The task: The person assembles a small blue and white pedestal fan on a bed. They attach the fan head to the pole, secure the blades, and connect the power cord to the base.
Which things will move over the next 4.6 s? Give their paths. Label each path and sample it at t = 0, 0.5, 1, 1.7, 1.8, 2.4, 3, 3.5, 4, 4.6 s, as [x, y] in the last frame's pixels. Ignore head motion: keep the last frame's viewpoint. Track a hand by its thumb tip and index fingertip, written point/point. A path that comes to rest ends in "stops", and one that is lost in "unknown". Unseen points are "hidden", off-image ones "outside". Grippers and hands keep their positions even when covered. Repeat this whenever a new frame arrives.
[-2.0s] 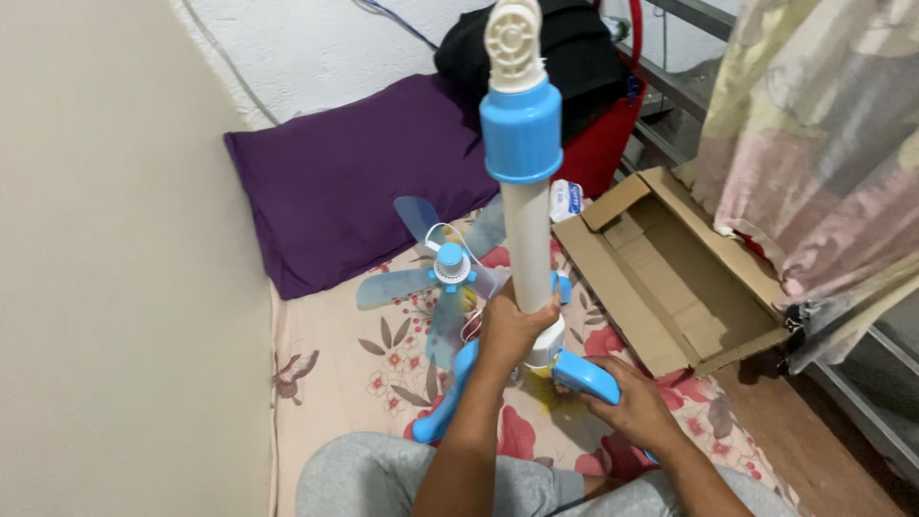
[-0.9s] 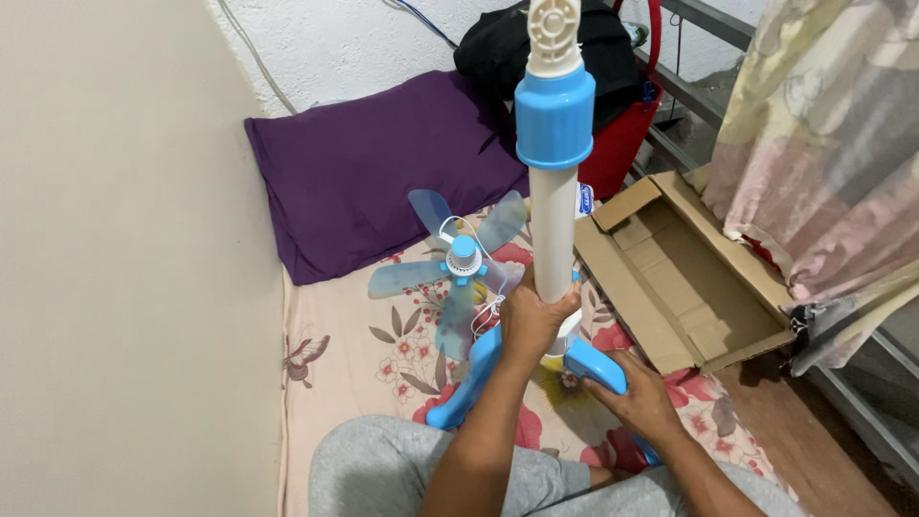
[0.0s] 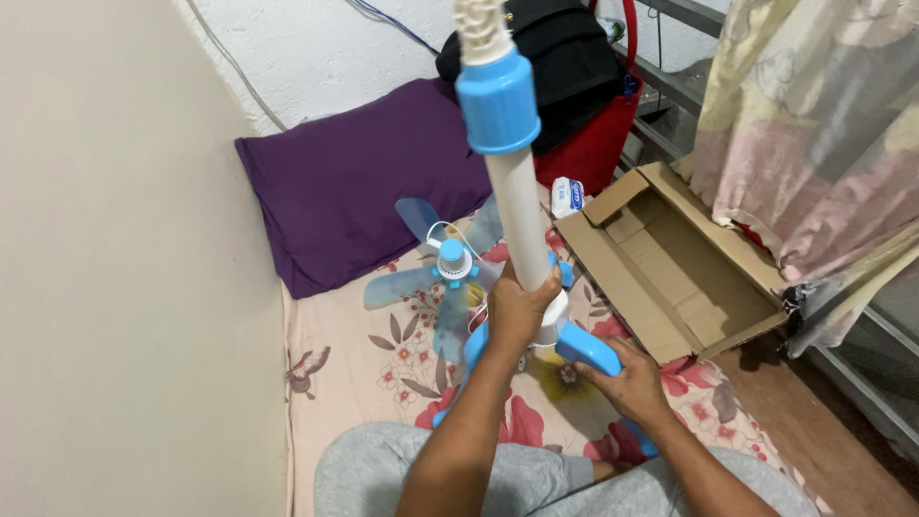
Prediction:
blue and white fan stand: [523, 227] [533, 254] [546, 241] [463, 204] [463, 211] [494, 164] [633, 185] [563, 225] [564, 245] [513, 210]
fan head with blue blades and cord: [454, 261] [454, 261] [454, 261] [454, 261] [454, 261] [454, 261] [454, 261] [454, 261] [450, 232] [388, 197]
left hand: [560, 274]/[540, 259] [567, 295]/[548, 271] [564, 292]/[547, 226] [489, 264]/[478, 231] [490, 271]/[476, 235] [507, 250]/[526, 209] [607, 276]/[619, 207] [449, 280]/[432, 267] [476, 265]/[428, 256] [407, 215]/[377, 196]
right hand: [579, 366]/[589, 343] [579, 363]/[591, 333] [643, 331]/[633, 303] [571, 380]/[570, 354] [568, 382]/[565, 356] [581, 337]/[636, 280] [637, 352]/[652, 335] [597, 348]/[604, 349] [593, 385]/[598, 371] [597, 367]/[599, 354]

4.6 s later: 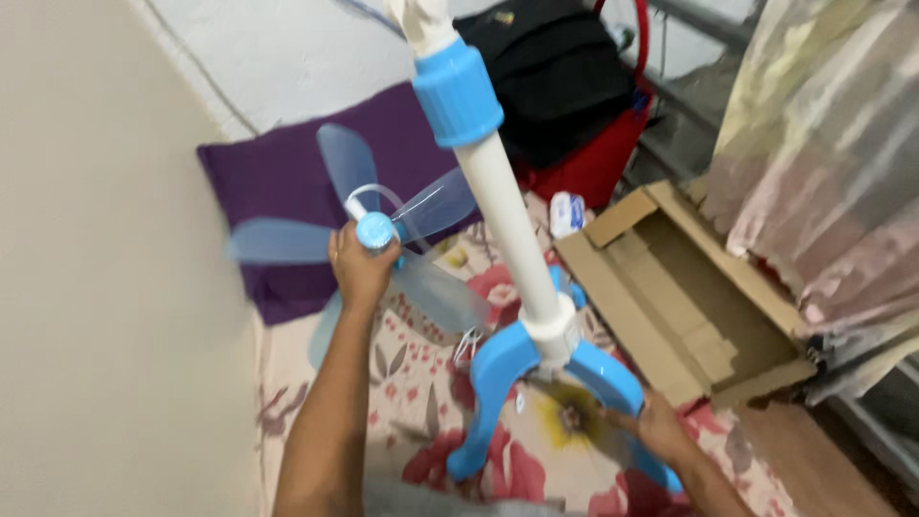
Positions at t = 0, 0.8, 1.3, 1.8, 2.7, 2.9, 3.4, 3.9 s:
blue and white fan stand: [514, 237] [532, 275] [540, 277] [581, 300] [566, 314] [558, 317] [560, 314] [570, 339]
fan head with blue blades and cord: [376, 241] [399, 350] [399, 350] [399, 350] [393, 350] [386, 349] [394, 347] [329, 269]
left hand: [399, 246]/[364, 224] [579, 318]/[570, 303] [590, 325]/[579, 303] [592, 354]/[579, 313] [420, 358]/[365, 337] [417, 350]/[374, 320] [400, 342]/[382, 319] [326, 248]/[293, 213]
right hand: [605, 416]/[607, 400] [599, 429]/[599, 406] [601, 425]/[605, 397] [656, 395]/[641, 338] [537, 362]/[543, 334] [529, 366]/[535, 337] [532, 361]/[536, 330] [570, 392]/[600, 326]

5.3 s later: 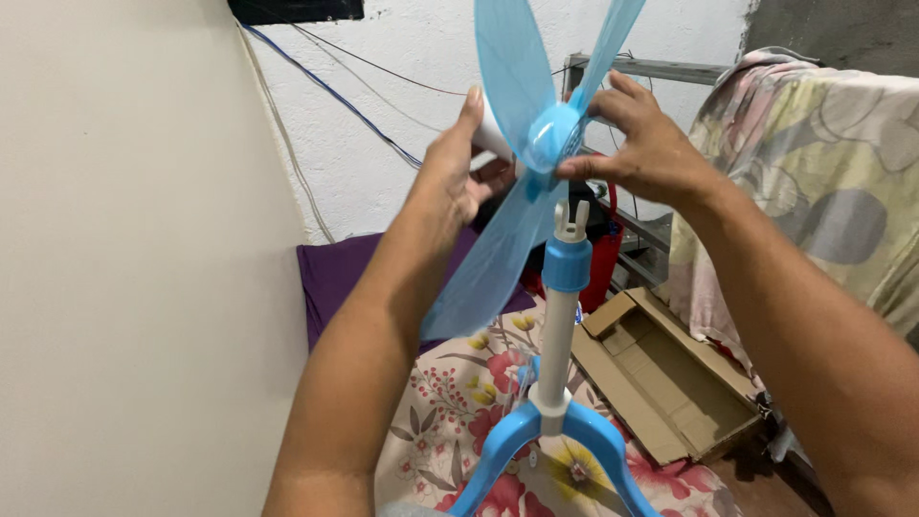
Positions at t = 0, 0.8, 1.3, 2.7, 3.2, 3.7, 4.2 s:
fan head with blue blades and cord: [534, 136] [577, 104] [548, 77] [481, 181] [480, 190] [457, 189] [502, 198]
left hand: [477, 91]/[497, 118] [525, 141]/[529, 128] [495, 56]/[520, 50] [432, 146]/[459, 148] [434, 152]/[467, 158] [411, 150]/[443, 153] [450, 160]/[478, 161]
right hand: [560, 184]/[565, 128] [606, 96]/[625, 102] [692, 63]/[646, 78] [568, 196]/[535, 198] [554, 242]/[536, 223] [562, 236]/[550, 237] [595, 215]/[580, 216]

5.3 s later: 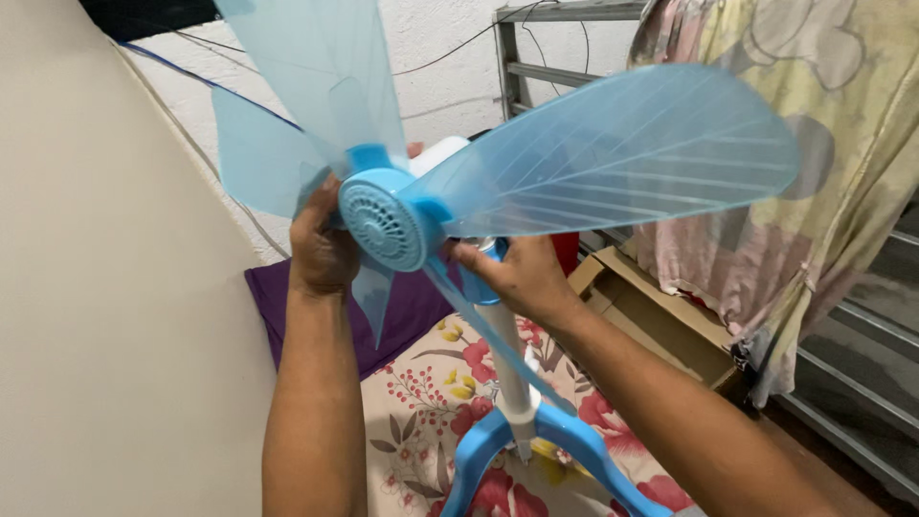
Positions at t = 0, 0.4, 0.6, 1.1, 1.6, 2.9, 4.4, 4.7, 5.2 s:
fan head with blue blades and cord: [398, 213] [438, 213] [422, 213] [427, 213] [425, 209] [404, 215] [399, 209] [425, 223] [423, 223]
left hand: [329, 173]/[390, 151] [372, 176]/[392, 187] [362, 176]/[384, 188] [370, 181]/[400, 180] [368, 180]/[402, 188] [485, 413]/[481, 393] [428, 242]/[431, 236] [453, 256]/[452, 251] [455, 257]/[454, 250]
right hand: [455, 251]/[459, 225] [472, 243]/[474, 230] [463, 245]/[469, 236] [463, 234]/[463, 221] [460, 234]/[470, 224] [450, 219]/[432, 158] [510, 488]/[505, 494] [483, 447]/[479, 451] [510, 462]/[506, 455]

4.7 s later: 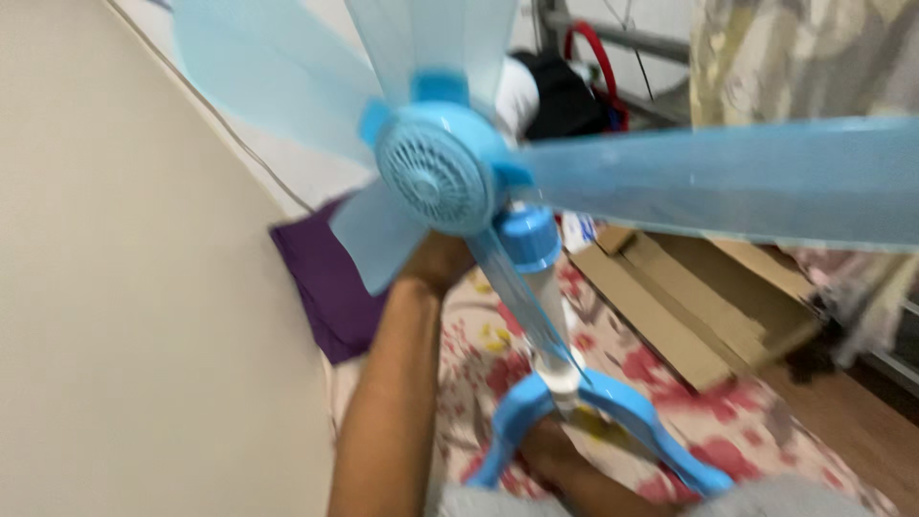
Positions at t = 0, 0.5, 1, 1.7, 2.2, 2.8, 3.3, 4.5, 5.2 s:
blue and white fan stand: [544, 316] [545, 312] [547, 309] [442, 272] [407, 276] [409, 272] [447, 296] [505, 265] [526, 264]
fan head with blue blades and cord: [448, 161] [446, 161] [460, 125] [428, 100] [423, 110] [425, 110] [430, 92] [576, 91] outside
small metal bolt: hidden hidden [613, 407] [484, 101] hidden hidden hidden hidden hidden
left hand: [480, 199]/[479, 193] [483, 200]/[481, 193] [492, 167]/[486, 161] [408, 125]/[369, 119] [409, 123]/[373, 119] [406, 122]/[371, 116] [427, 136]/[389, 120] [478, 147]/[492, 84] [497, 80]/[487, 28]
right hand: [514, 402]/[510, 405] [542, 417]/[537, 410] [617, 396]/[602, 387] [479, 55]/outside [423, 117]/[405, 55] [413, 156]/[420, 69] [434, 98]/[423, 45] [610, 115]/[600, 97] [649, 21]/outside

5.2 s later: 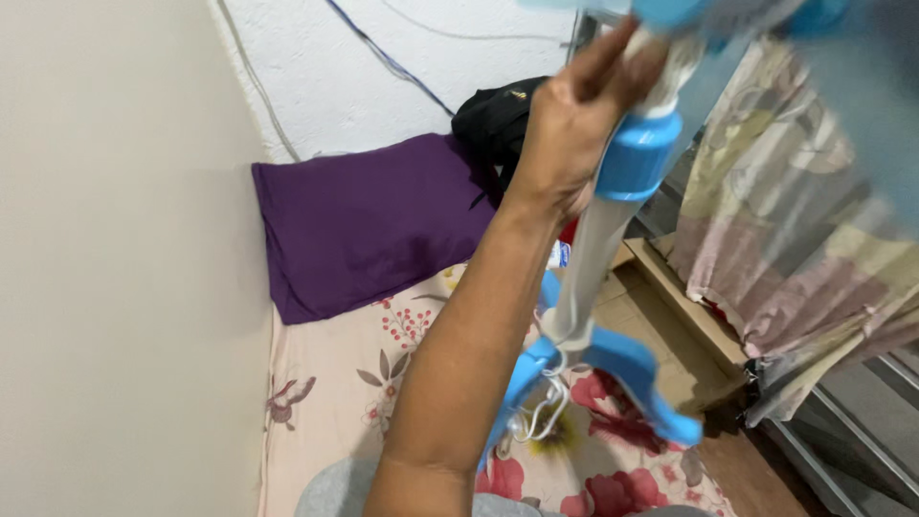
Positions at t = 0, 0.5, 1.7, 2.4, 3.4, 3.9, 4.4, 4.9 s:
blue and white fan stand: [593, 258] [834, 341] [602, 492] [610, 491] [576, 481] [573, 473] [589, 482] [597, 487]
fan head with blue blades and cord: [747, 14] [651, 33] [505, 344] [516, 375] stops
left hand: [643, 74]/[637, 24] [669, 117]/[679, 85] [490, 397]/[513, 382] [509, 421]/[525, 408] [514, 435]/[525, 422] [516, 427]/[524, 408] stops
right hand: [791, 69]/[772, 43] [770, 73]/[743, 46] [553, 385]/[551, 369] [566, 386]/[562, 375] [534, 413]/[534, 402] [532, 415]/[529, 403] [532, 414]/[527, 402] [540, 412]/[528, 401]

